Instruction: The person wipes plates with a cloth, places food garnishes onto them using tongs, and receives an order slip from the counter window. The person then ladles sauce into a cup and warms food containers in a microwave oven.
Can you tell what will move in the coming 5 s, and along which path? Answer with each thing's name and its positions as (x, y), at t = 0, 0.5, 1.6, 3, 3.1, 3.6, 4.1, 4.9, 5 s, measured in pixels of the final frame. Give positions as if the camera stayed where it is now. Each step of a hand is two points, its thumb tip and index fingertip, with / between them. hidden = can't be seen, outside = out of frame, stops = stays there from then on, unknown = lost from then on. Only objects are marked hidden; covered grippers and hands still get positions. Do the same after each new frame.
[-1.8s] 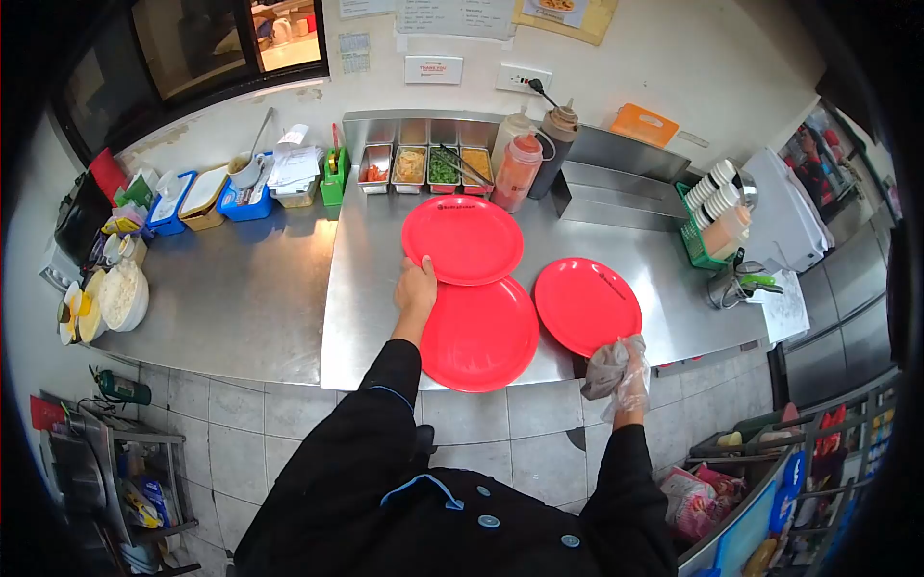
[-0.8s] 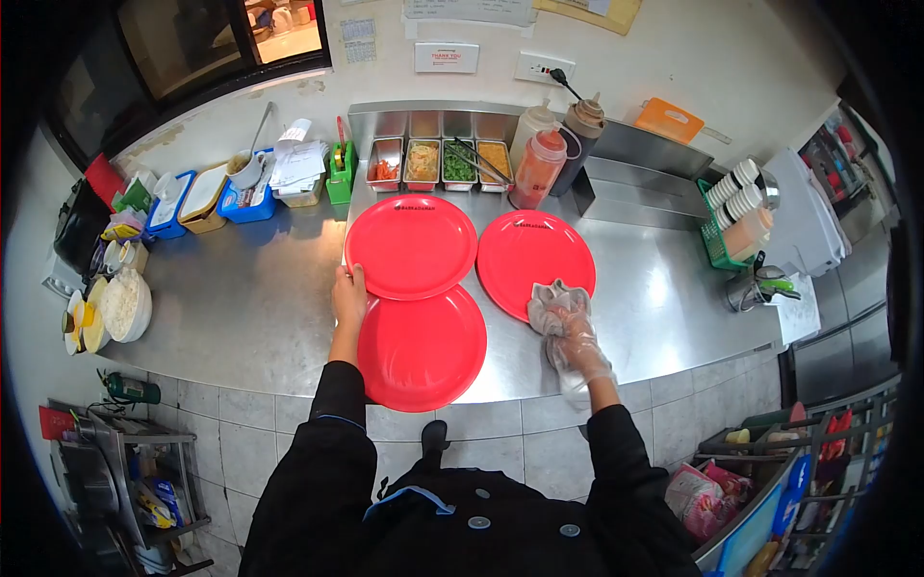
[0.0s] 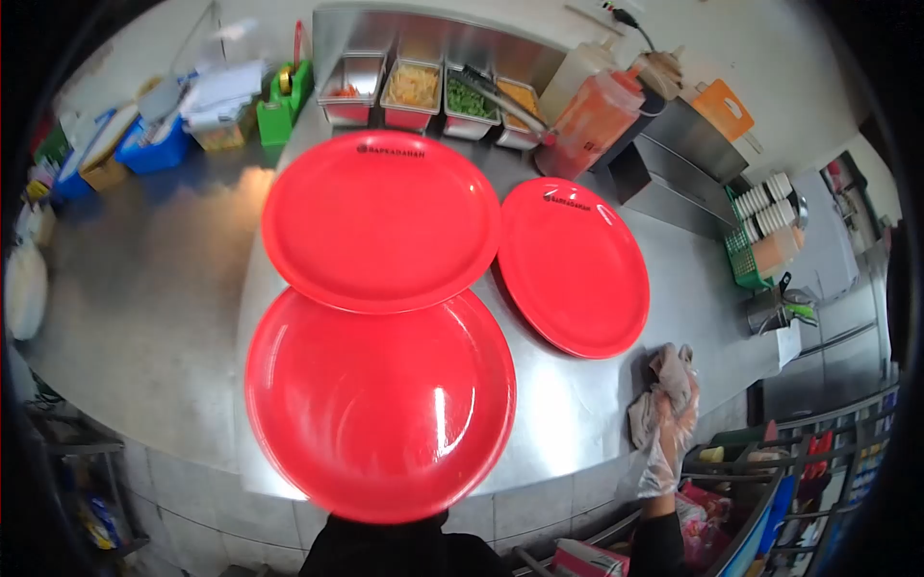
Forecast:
gray cloth: (660, 397) (660, 398) outside outside outside (738, 574) outside outside outside
red oval plate with logo: hidden hidden (554, 566) outside outside outside (267, 563) (79, 334) (79, 334)
left hand: (385, 379)/(381, 377) (381, 346)/(376, 344) outside/(504, 566) outside outside outside outside (383, 464)/(384, 460) (480, 438)/(477, 436)
right hand: (662, 390)/(680, 366) (659, 380)/(682, 363) outside/(604, 559) outside outside outside outside outside outside

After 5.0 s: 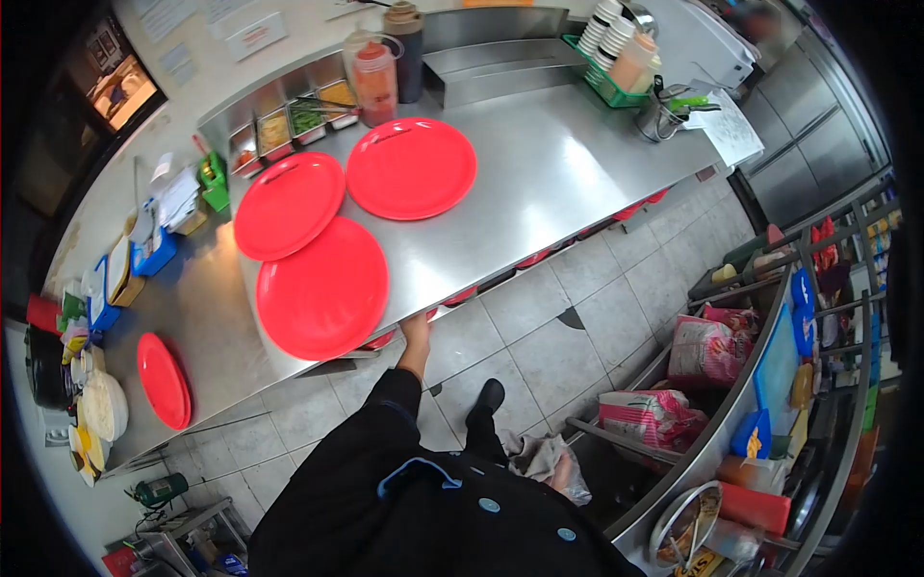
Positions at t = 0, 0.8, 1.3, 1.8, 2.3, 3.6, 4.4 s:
gray cloth: (539, 459) (661, 357) (672, 316) (697, 314) (583, 342) (474, 122) (441, 100)
round red plate: hidden (432, 324) (539, 307) (561, 296) (522, 265) (451, 243) (451, 252)
left hand: (417, 305)/(419, 306) (407, 346)/(397, 343) (516, 300)/(511, 288) (560, 279)/(546, 262) (468, 220)/(467, 213) (387, 242)/(381, 222) (437, 311)/(452, 290)
right hand: (565, 445)/(548, 438) (612, 357)/(612, 342) (578, 323)/(581, 293) (602, 250)/(603, 230) (568, 318)/(556, 314) (505, 171)/(521, 147) (443, 135)/(450, 131)

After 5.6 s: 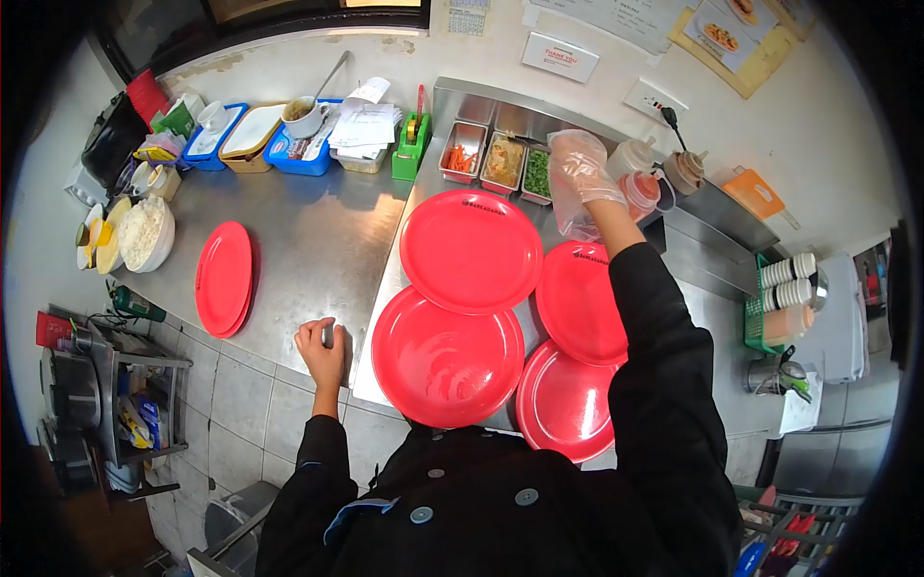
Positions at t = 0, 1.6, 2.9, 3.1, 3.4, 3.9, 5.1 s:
metal tongs: hidden (602, 276) (520, 156) (520, 152) (534, 145) (620, 219) (615, 283)
right hand: (560, 163)/(560, 158) (627, 299)/(629, 295) (543, 172)/(546, 165) (540, 167)/(544, 162) (549, 155)/(552, 151) (643, 239)/(646, 233) (636, 302)/(638, 298)

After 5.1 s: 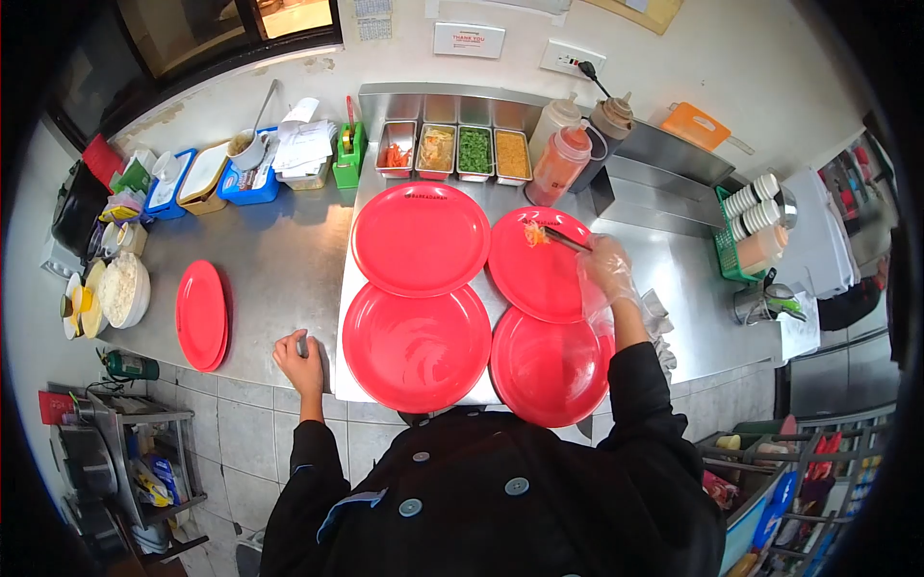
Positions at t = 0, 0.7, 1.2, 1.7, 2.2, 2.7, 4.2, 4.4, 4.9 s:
gray cloth: (657, 329) (657, 329) (657, 329) (657, 329) (657, 329) (657, 329) (657, 329) (657, 329) (643, 358)
metal tongs: (567, 239) (556, 234) (544, 200) (550, 224) (555, 218) (549, 223) (435, 155) stops
left hand: (310, 340)/(303, 333) (310, 340)/(303, 333) (311, 340)/(303, 332) (311, 340)/(303, 333) (311, 341)/(303, 333) (310, 340)/(303, 333) (408, 394)/(410, 388) (422, 381)/(423, 375) (415, 332)/(413, 328)
right hand: (589, 253)/(591, 248) (576, 247)/(582, 239) (566, 219)/(572, 213) (578, 232)/(579, 226) (582, 223)/(580, 219) (578, 227)/(578, 225) (509, 211)/(530, 200) (647, 296)/(660, 285) (641, 359)/(648, 321)

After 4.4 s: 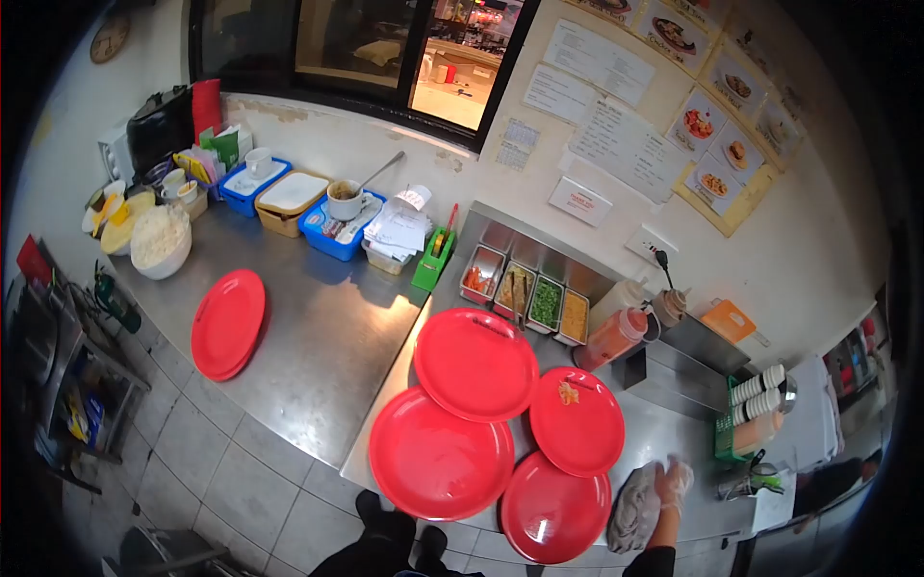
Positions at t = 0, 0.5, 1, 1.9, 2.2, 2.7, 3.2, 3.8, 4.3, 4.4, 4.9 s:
gray cloth: (635, 508) (633, 514) (634, 528) hidden hidden hidden hidden outside (700, 493) (665, 457) (227, 345)
left hand: (414, 488)/(416, 482) (429, 443)/(428, 439) (420, 493)/(418, 490) unknown
right hand: (652, 465)/(665, 457) (630, 518)/(644, 486) (650, 511)/(668, 497) unknown

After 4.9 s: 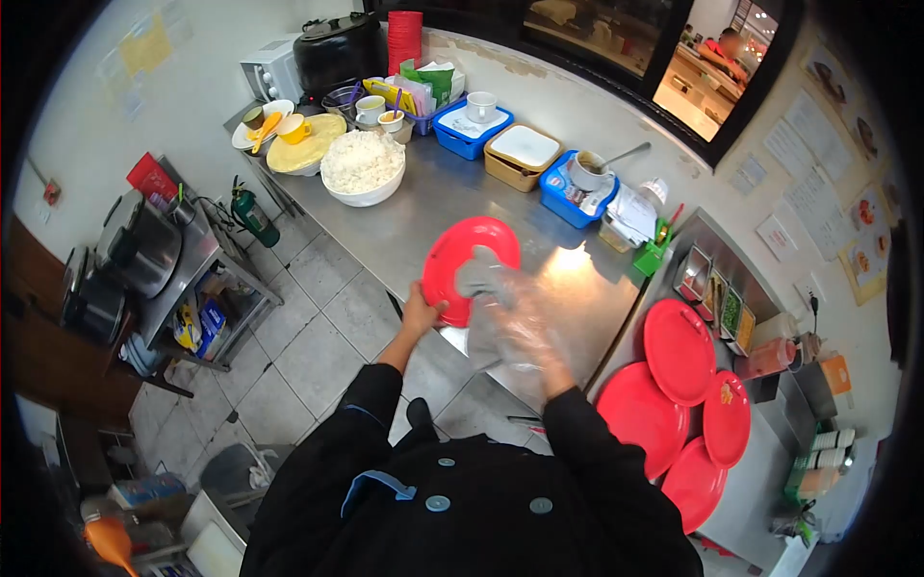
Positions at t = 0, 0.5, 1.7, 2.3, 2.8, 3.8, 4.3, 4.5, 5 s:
gray cloth: (491, 300) (484, 247) (434, 192) (518, 202) (475, 260) (523, 229) (491, 249) (522, 242) (583, 326)
red oval plate with logo: (469, 270) (462, 274) (416, 224) (418, 207) stops
red oval plate with logo: (467, 282) (467, 282) (467, 282) (467, 282) (484, 264) (481, 265) (486, 266) stops
left hand: (443, 301)/(423, 282) (437, 295)/(422, 278) (380, 246)/(376, 239) (385, 241)/(374, 232) (433, 283)/(436, 264) (442, 283)/(441, 272) (442, 283)/(443, 277) (441, 279)/(441, 275) (450, 288)/(442, 268)
right hand: (489, 309)/(497, 283) (486, 219)/(498, 207) (465, 183)/(467, 153) (535, 193)/(542, 189) (440, 268)/(456, 245) (503, 225)/(512, 210) (456, 257)/(462, 236) (499, 235)/(512, 216) (607, 306)/(612, 301)

